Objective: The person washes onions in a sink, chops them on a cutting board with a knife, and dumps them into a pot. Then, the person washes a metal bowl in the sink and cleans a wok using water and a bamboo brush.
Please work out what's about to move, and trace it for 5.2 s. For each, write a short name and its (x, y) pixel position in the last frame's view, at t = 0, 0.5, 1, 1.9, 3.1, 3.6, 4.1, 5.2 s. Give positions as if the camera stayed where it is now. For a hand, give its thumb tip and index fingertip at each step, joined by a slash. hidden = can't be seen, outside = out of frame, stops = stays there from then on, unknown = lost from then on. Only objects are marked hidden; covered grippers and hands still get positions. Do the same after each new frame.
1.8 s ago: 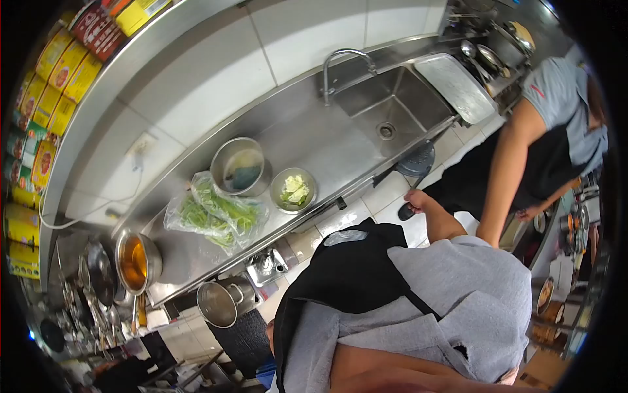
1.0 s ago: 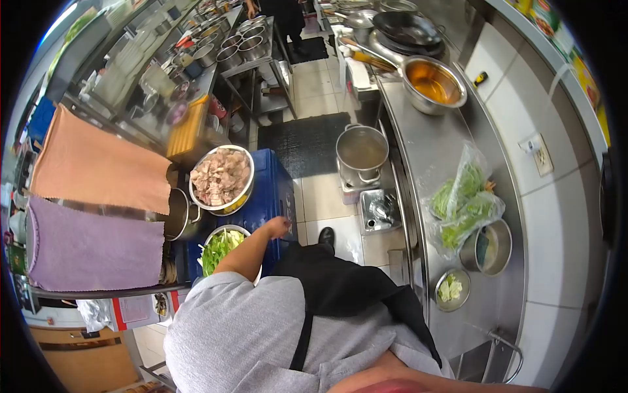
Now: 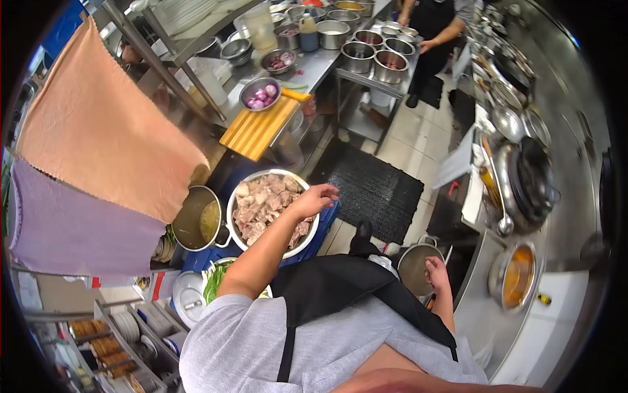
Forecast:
steel bowl of peeled red onions: (260, 94) (260, 94) (260, 94) (266, 89) (365, 328) outside outside outside
left hand: (328, 201)/(337, 192) (298, 146)/(295, 139) (244, 141)/(234, 141) (266, 99)/(266, 102) (387, 323)/(388, 324) (339, 390)/(341, 390) outside outside
right hand: (427, 262)/(425, 260) (427, 142)/(424, 141) (326, 93)/(322, 93) (308, 88)/(304, 91) (320, 246)/(319, 251) (286, 375)/(286, 374) outside outside

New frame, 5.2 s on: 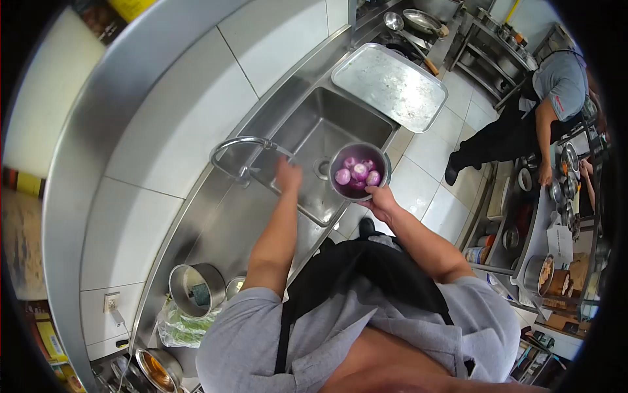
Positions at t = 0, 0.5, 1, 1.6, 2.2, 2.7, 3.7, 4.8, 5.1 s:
steel bowl of peeled red onions: (359, 171) (303, 157) (293, 176) (302, 141) (297, 151) (296, 139) (299, 160) (307, 146) (303, 134)
chrome faucet lever: (254, 172) (254, 172) (254, 170) (254, 166) (254, 166) (254, 166) (254, 168) (239, 163) (239, 163)
left hand: (298, 167)/(285, 155) (288, 159)/(284, 158) (295, 184)/(288, 183) (303, 143)/(285, 134) (302, 150)/(294, 129) (298, 128)/(291, 126) (257, 165)/(260, 170) (303, 137)/(298, 132) (321, 131)/(318, 127)
right hand: (365, 190)/(367, 173) (317, 150)/(314, 149) (268, 166)/(269, 159) (309, 135)/(307, 137) (309, 143)/(307, 140) (290, 137)/(290, 114) (314, 150)/(312, 155) (314, 139)/(325, 127) (295, 135)/(302, 118)

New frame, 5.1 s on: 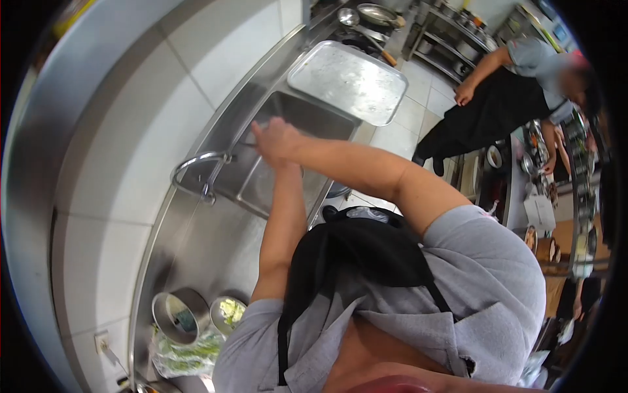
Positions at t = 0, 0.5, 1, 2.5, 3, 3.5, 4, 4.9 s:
steel bowl of peeled red onions: (263, 142) (271, 167) (262, 243) outside outside outside outside outside
left hand: (281, 137)/(278, 132) (266, 166)/(265, 156) (252, 233)/(244, 231) outside outside outside outside outside
right hand: (255, 145)/(260, 125) (268, 176)/(263, 153) (266, 252)/(241, 227) outside outside outside outside outside

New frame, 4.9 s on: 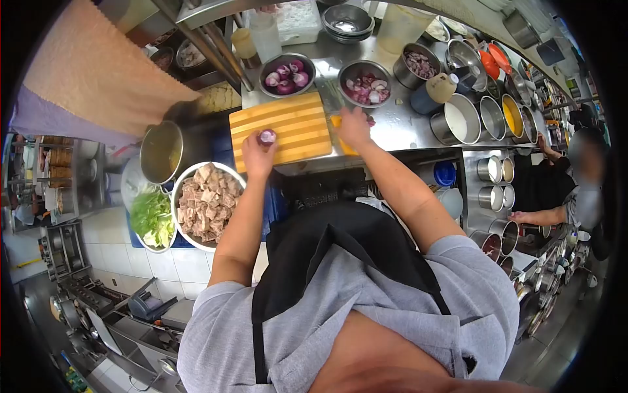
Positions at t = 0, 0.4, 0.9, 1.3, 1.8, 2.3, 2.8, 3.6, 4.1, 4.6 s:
long knife with yellow handle: (338, 110) (350, 120) (318, 153) (303, 150) (316, 152) (308, 147) (301, 150) (309, 151) (382, 161) (380, 162)
peeled red onion: (267, 138) (268, 137) (265, 136) (266, 136) (266, 135) (268, 134) (266, 133) (272, 131) (292, 72) hidden
left hand: (274, 143)/(258, 131) (271, 146)/(260, 135) (259, 141)/(249, 121) (263, 146)/(269, 126) (261, 146)/(268, 128) (273, 142)/(263, 131) (272, 141)/(261, 132) (272, 140)/(276, 133) (299, 87)/(297, 73) (282, 77)/(283, 68)
right hand: (340, 128)/(344, 109) (354, 141)/(359, 122) (362, 176)/(358, 166) (343, 168)/(335, 157) (358, 172)/(349, 160) (348, 173)/(343, 163) (343, 179)/(335, 165) (346, 172)/(340, 162) (403, 196)/(406, 189) (403, 201)/(404, 191)

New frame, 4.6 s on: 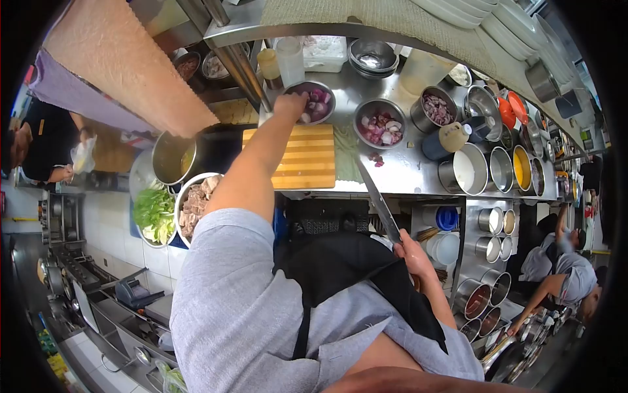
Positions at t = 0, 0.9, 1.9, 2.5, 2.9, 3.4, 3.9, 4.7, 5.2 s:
long knife with yellow handle: (381, 204) (309, 178) (325, 190) (303, 184) (309, 189) (327, 195) (373, 195) (368, 194) (372, 203)
peeled red onion: hidden (280, 166) (282, 165) (280, 166) (280, 165) (287, 163) (302, 96) hidden hidden
left hand: (300, 105)/(303, 96) (281, 171)/(273, 163) (279, 171)/(285, 161) (283, 171)/(274, 163) (282, 172)/(283, 160) (288, 169)/(294, 161) (307, 105)/(302, 100) (304, 101)/(306, 87) (311, 117)/(306, 104)
right hand: (396, 246)/(399, 236) (354, 202)/(344, 188) (368, 216)/(362, 204) (342, 218)/(335, 203) (343, 219)/(337, 207) (365, 226)/(364, 217) (391, 233)/(393, 224) (381, 224)/(381, 218) (381, 236)/(380, 229)

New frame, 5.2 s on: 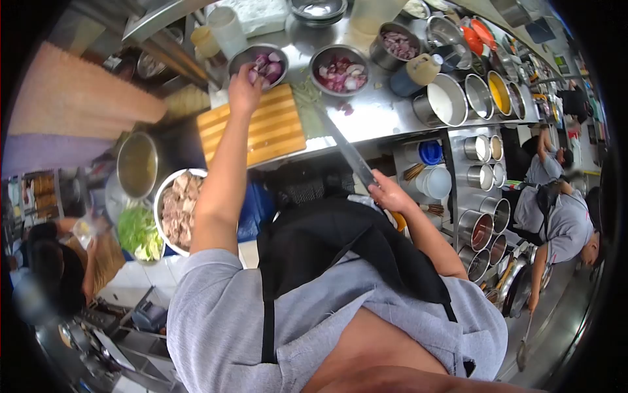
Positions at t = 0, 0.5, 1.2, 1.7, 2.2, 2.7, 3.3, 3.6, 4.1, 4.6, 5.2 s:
long knife with yellow handle: (351, 155) (291, 152) (284, 157) (301, 156) (286, 152) (283, 152) (290, 157) (293, 154) (373, 159) (381, 169) (357, 145)
peeled red onion: (254, 77) (250, 142) (247, 142) (250, 141) (247, 141) (248, 139) (248, 137) (253, 134) (259, 95) hidden hidden
left hand: (263, 82)/(254, 70) (252, 150)/(241, 137) (247, 149)/(239, 139) (252, 148)/(254, 134) (255, 149)/(241, 140) (253, 146)/(244, 139) (256, 151)/(256, 133) (257, 149)/(262, 135) (263, 102)/(262, 91) (279, 67)/(280, 59) (266, 60)/(254, 53)
right hand: (370, 188)/(367, 180) (338, 173)/(329, 160) (335, 178)/(327, 167) (355, 176)/(345, 166) (340, 177)/(328, 165) (336, 177)/(325, 164) (337, 182)/(326, 168) (337, 176)/(328, 164) (398, 193)/(400, 183) (404, 205)/(406, 195) (387, 176)/(387, 167)

